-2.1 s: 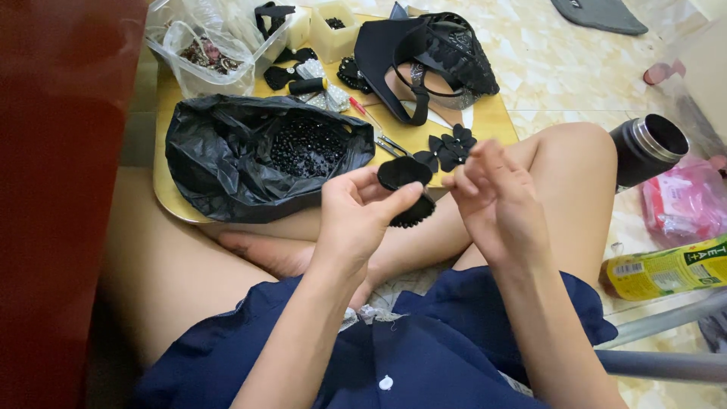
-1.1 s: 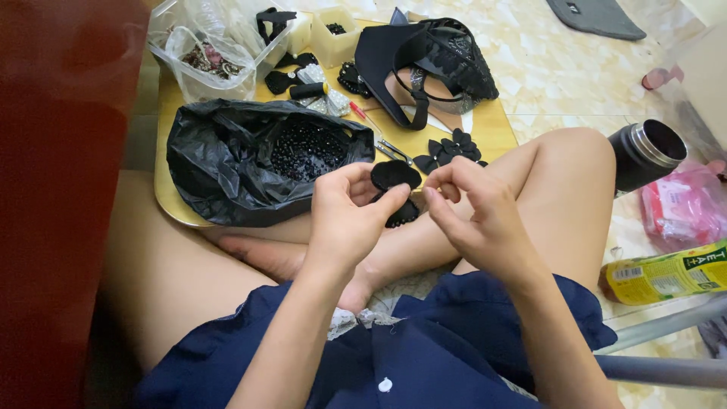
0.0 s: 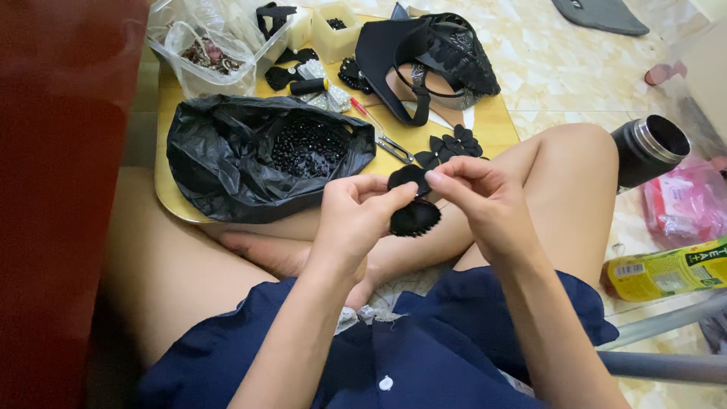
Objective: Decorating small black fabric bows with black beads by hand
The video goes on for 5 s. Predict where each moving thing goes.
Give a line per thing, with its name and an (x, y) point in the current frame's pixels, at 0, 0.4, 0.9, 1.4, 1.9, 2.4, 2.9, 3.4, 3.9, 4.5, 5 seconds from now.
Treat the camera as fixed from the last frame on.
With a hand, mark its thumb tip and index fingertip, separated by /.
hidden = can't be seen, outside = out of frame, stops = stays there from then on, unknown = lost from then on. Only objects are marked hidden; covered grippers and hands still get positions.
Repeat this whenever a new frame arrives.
black fabric bow with beaded edge: (411, 201) (431, 221) (438, 215) (437, 210) (434, 209) (435, 212) (435, 212) (436, 213) (435, 212) (437, 211) (417, 211)
sewing needle with black thread: (425, 177) hidden hidden hidden (444, 188) (447, 191) (447, 192) (447, 193) hidden hidden hidden
left hand: (421, 183)/(411, 188) (433, 210)/(434, 208) (433, 197)/(438, 206) (433, 186)/(436, 194) (430, 189)/(431, 193) (430, 189)/(432, 197) (430, 193)/(430, 198) (431, 192)/(432, 199) (431, 193)/(433, 197) (430, 192)/(435, 196) (416, 193)/(416, 196)
right hand: (427, 178)/(428, 179) (446, 157)/(427, 153) (498, 147)/(488, 152) (462, 170)/(458, 170) (447, 189)/(449, 191) (449, 192)/(452, 194) (450, 191)/(451, 193) (450, 192)/(452, 193) (444, 196)/(448, 195) (439, 205)/(441, 196) (461, 168)/(453, 161)

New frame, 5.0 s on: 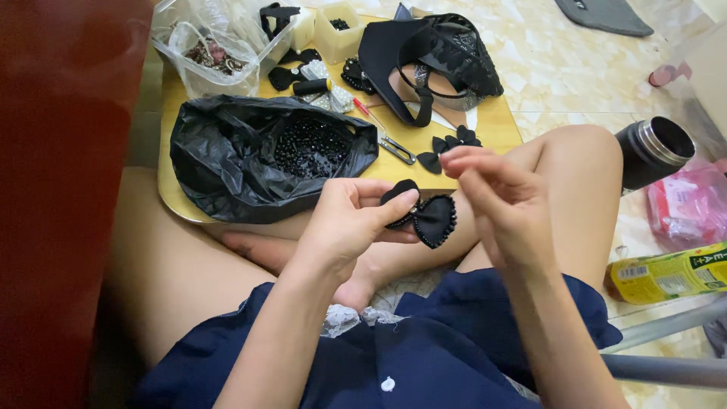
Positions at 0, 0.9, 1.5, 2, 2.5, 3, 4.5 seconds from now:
black fabric bow with beaded edge: (418, 211) (382, 198) (389, 197) (390, 195) (392, 196) stops
left hand: (417, 193)/(417, 197) (379, 183)/(380, 178) (392, 179)/(393, 178) (390, 179)/(393, 177) (392, 178)/(394, 177) (392, 180)/(394, 178) (400, 203)/(407, 194)
right hand: (462, 169)/(454, 162) (446, 164)/(434, 179) (405, 196)/(398, 197) (404, 196)/(398, 197) (406, 193)/(398, 196) (405, 198)/(398, 199) (407, 189)/(408, 183)

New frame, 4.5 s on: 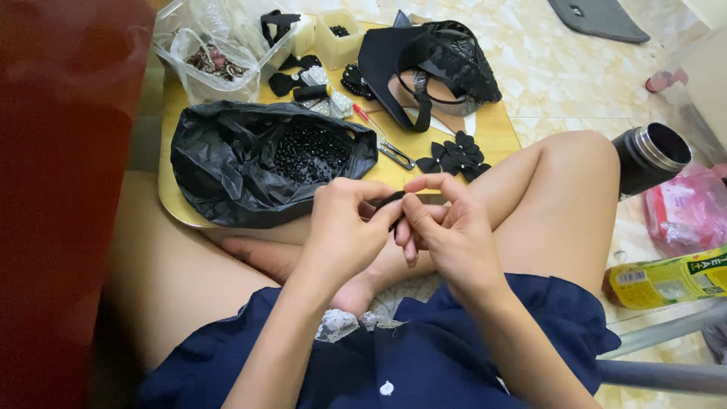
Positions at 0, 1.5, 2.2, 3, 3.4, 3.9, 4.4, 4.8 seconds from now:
black fabric bow with beaded edge: (392, 206) (418, 216) (400, 218) (408, 248) (404, 249) (405, 256) (383, 253) (354, 247)
sewing needle with black thread: (404, 186) (442, 172) (467, 154) (487, 147) (485, 146) (479, 154) hidden hidden
left hand: (400, 208)/(407, 199) (425, 188)/(421, 199) (413, 198)/(413, 210) (393, 198)/(410, 233) (403, 227)/(402, 237) (427, 254)/(413, 247) (399, 251)/(390, 250) (372, 242)/(366, 249)
right hand: (406, 194)/(408, 188) (425, 189)/(426, 192) (468, 158)/(452, 165) (489, 154)/(475, 161) (489, 153)/(474, 162) (480, 161)/(468, 168) (446, 162)/(438, 166) (424, 181)/(419, 183)

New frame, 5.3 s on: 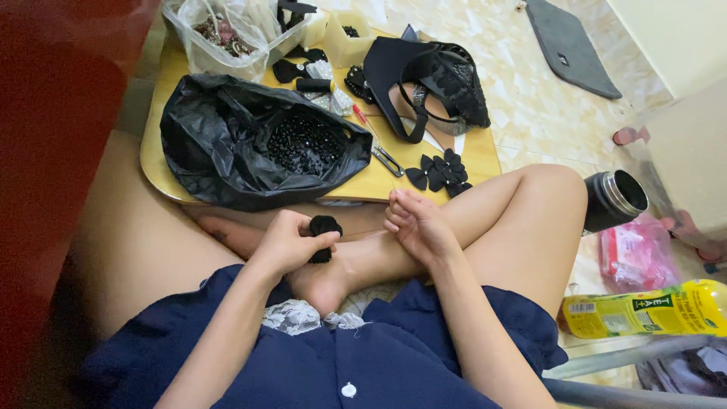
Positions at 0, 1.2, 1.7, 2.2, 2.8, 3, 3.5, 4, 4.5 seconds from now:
right hand: (394, 193)/(390, 195) (397, 184)/(389, 187) (396, 184)/(387, 188) (395, 184)/(387, 188) (390, 187)/(383, 190) (398, 182)/(391, 185) (390, 187)/(383, 188) (379, 191)/(372, 194) (394, 184)/(387, 186)

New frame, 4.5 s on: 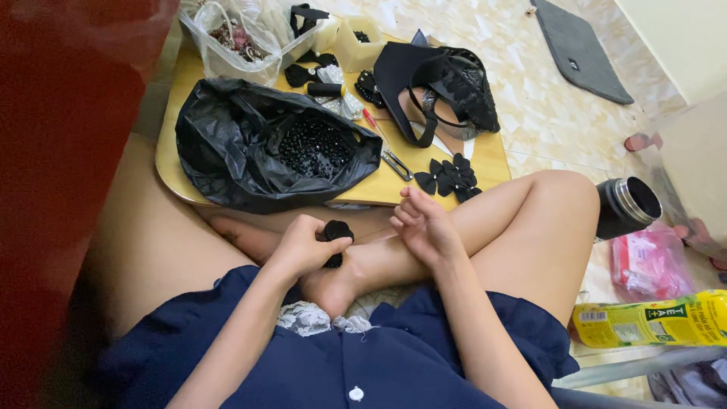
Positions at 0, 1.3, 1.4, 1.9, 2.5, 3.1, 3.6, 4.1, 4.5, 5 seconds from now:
right hand: (407, 189)/(400, 191) (395, 194)/(388, 199) (399, 192)/(392, 195) (391, 196)/(383, 200) (397, 191)/(391, 194) (393, 196)/(386, 204) (400, 201)/(393, 208) (396, 196)/(390, 206) (391, 197)/(386, 208) (386, 196)/(381, 206)

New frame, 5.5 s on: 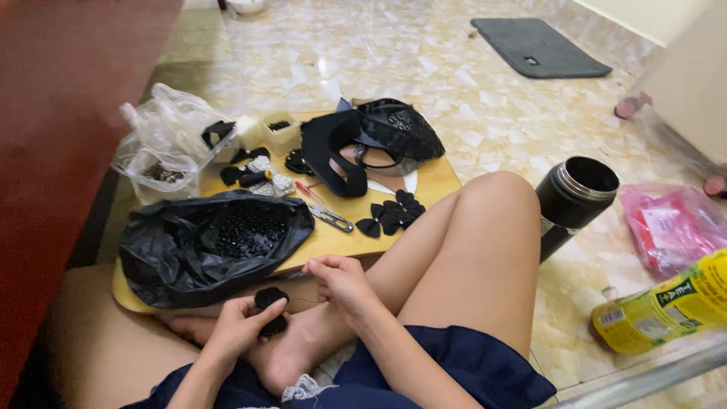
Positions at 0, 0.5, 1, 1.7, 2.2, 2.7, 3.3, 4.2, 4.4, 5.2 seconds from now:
black fabric bow with beaded edge: (271, 310) (272, 314) (270, 312) (268, 313) (265, 307) (251, 297) (259, 285) stops
sewing needle with black thread: hidden hidden hidden (324, 256) (316, 257) (310, 254) (310, 248) (268, 244) (257, 241) (254, 241)
left hand: (284, 303)/(285, 315) (286, 307)/(286, 319) (286, 305)/(285, 313) (289, 304)/(284, 308) (285, 306)/(281, 305) (270, 304)/(254, 297) (261, 239)/(254, 237) (268, 240)/(262, 240) (264, 238)/(263, 240) (257, 236)/(261, 238)
right hand: (308, 260)/(306, 272) (307, 263)/(307, 277) (316, 262)/(314, 265) (322, 255)/(318, 264) (318, 260)/(314, 258) (312, 257)/(310, 255) (313, 254)/(310, 253) (273, 251)/(267, 246) (263, 249)/(255, 243) (261, 250)/(251, 242)

